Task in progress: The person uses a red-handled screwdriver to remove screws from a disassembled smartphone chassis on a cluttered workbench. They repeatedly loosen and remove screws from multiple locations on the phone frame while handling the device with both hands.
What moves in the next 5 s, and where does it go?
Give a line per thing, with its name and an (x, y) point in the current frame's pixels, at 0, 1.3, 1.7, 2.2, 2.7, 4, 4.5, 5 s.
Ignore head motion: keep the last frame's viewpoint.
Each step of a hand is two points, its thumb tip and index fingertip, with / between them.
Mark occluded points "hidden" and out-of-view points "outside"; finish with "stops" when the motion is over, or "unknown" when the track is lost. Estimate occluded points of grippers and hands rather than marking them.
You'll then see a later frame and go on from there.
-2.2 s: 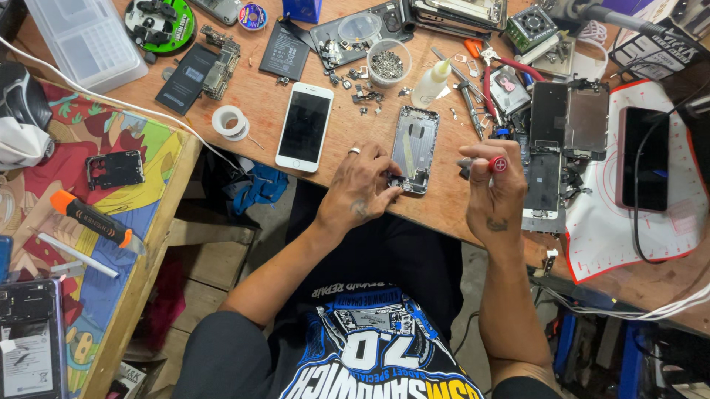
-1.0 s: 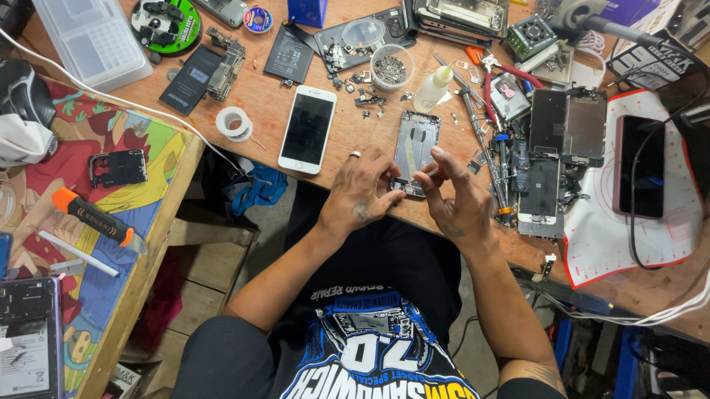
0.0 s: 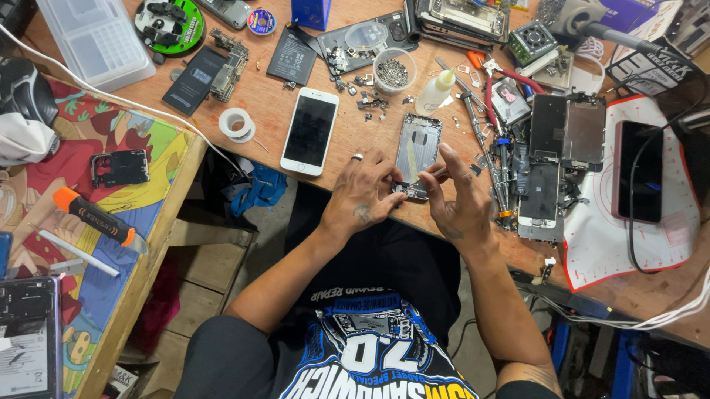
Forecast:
left hand: (405, 201)/(395, 183) (403, 199)/(398, 180) (403, 199)/(398, 181) (403, 197)/(398, 181) (404, 198)/(398, 182) (400, 179)/(401, 177) (396, 177)/(397, 173) (400, 183)/(401, 173)
right hand: (422, 175)/(447, 143) (419, 179)/(426, 162) (426, 179)/(428, 155) (427, 178)/(426, 158) (417, 180)/(432, 160) (412, 179)/(439, 155) (419, 175)/(445, 153) (436, 174)/(468, 151)

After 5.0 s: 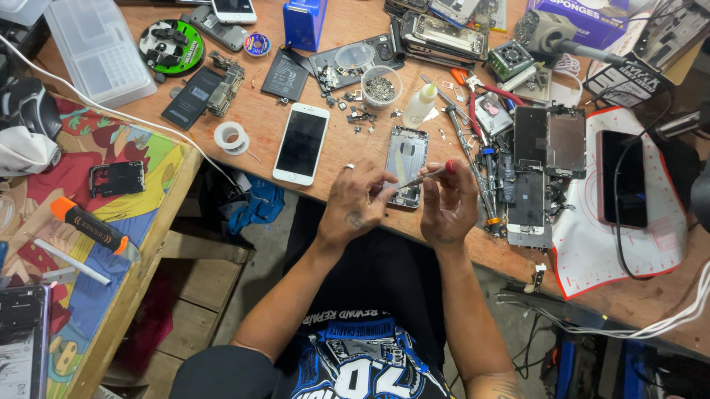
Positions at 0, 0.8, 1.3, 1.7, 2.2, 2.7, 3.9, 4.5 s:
red-capped precision screwdriver: (426, 176) (441, 173) (438, 175) (413, 178) (407, 180) (397, 187) (398, 181) (402, 179)
left hand: (393, 192)/(394, 183) (382, 99)/(382, 93) (383, 130)/(390, 123) (378, 173)/(387, 165) (379, 177)/(385, 174) stops
right hand: (427, 182)/(456, 159) (437, 180)/(469, 160) (433, 181)/(465, 161) (409, 187)/(429, 167) (402, 188)/(419, 168) (391, 190)/(400, 172) (401, 193)/(409, 168) (402, 188)/(414, 162)

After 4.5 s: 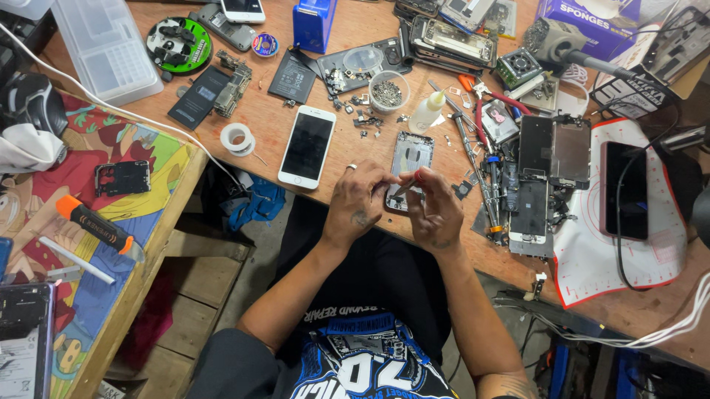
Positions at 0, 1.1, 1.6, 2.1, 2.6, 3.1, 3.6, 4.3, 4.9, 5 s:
red-capped precision screwdriver: (408, 185) (419, 184) (426, 183) (424, 183) (431, 180) (431, 179) (422, 183) (414, 182) (401, 184) (403, 184)
left hand: (387, 184)/(394, 181) (380, 187)/(394, 183) (395, 199)/(396, 193) (395, 200)/(393, 195) (394, 172)/(390, 176) (387, 86)/(386, 86) (383, 174)/(397, 173) (380, 181)/(392, 181) stops
right hand: (408, 194)/(421, 169) (414, 191)/(436, 170) (422, 192)/(450, 169) (420, 190)/(448, 167) (427, 189)/(455, 167) (425, 189)/(452, 166) (418, 190)/(441, 169) (412, 190)/(429, 170) (403, 192)/(410, 173) (399, 201)/(416, 176)

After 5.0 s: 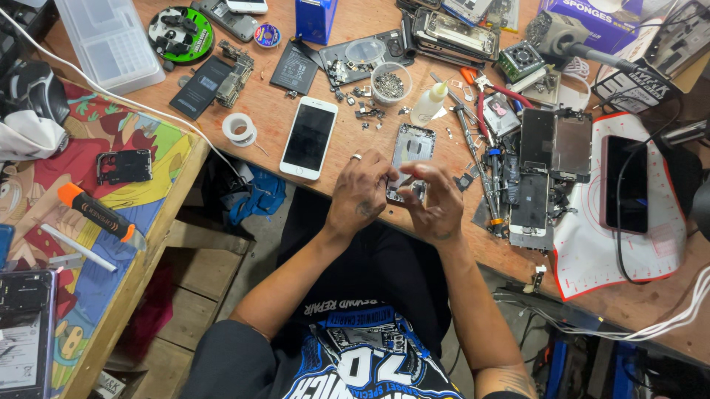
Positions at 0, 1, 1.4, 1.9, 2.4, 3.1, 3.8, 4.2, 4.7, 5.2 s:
red-capped precision screwdriver: (405, 178) (410, 179) (414, 177) (427, 173) (423, 174) (417, 175) stops
right hand: (401, 195)/(418, 170) (405, 191)/(425, 167) (403, 187)/(428, 164) (420, 183)/(449, 156) (417, 183)/(441, 159) (413, 185)/(432, 163) stops

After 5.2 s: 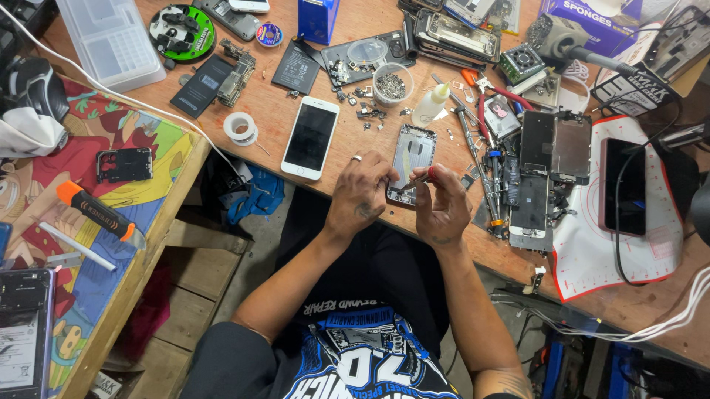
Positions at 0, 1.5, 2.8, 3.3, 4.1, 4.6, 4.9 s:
red-capped precision screwdriver: (419, 177) (419, 178) (424, 170) (412, 172) (411, 172) (409, 173) (403, 174)
right hand: (417, 185)/(437, 166) (417, 185)/(434, 169) (420, 180)/(446, 155) (408, 182)/(427, 159) (408, 181)/(426, 162) (407, 182)/(425, 162) (394, 180)/(413, 162)

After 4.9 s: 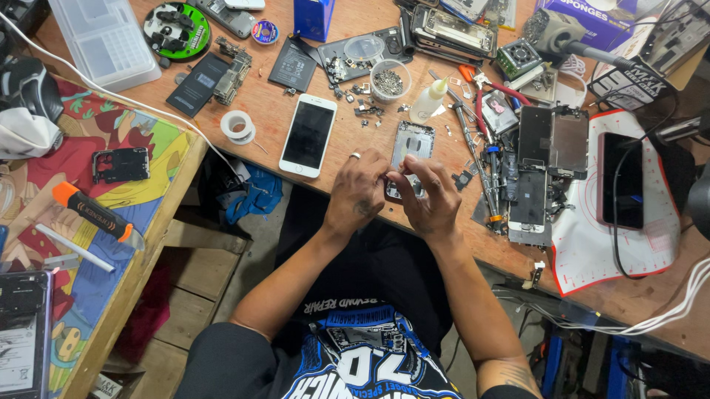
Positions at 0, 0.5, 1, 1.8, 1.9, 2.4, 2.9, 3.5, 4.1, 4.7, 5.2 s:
red-capped precision screwdriver: (402, 171) (403, 173) (410, 168) (407, 170) (412, 167) (420, 167) (439, 163) (453, 162) stops
left hand: (381, 175)/(390, 177) (381, 175)/(390, 179) (383, 177)/(391, 180) (384, 176)/(391, 181) (384, 176)/(391, 180) (385, 176)/(394, 180) (400, 188)/(396, 176) (393, 170)/(393, 169) (406, 207)/(401, 188) (400, 178)/(399, 176) (390, 77)/(391, 74)
right hand: (392, 177)/(411, 158) (396, 187)/(410, 163) (410, 176)/(419, 153) (405, 178)/(425, 153) (410, 176)/(427, 150) (418, 175)/(441, 150) (434, 170)/(467, 147) (448, 168)/(484, 149) stops

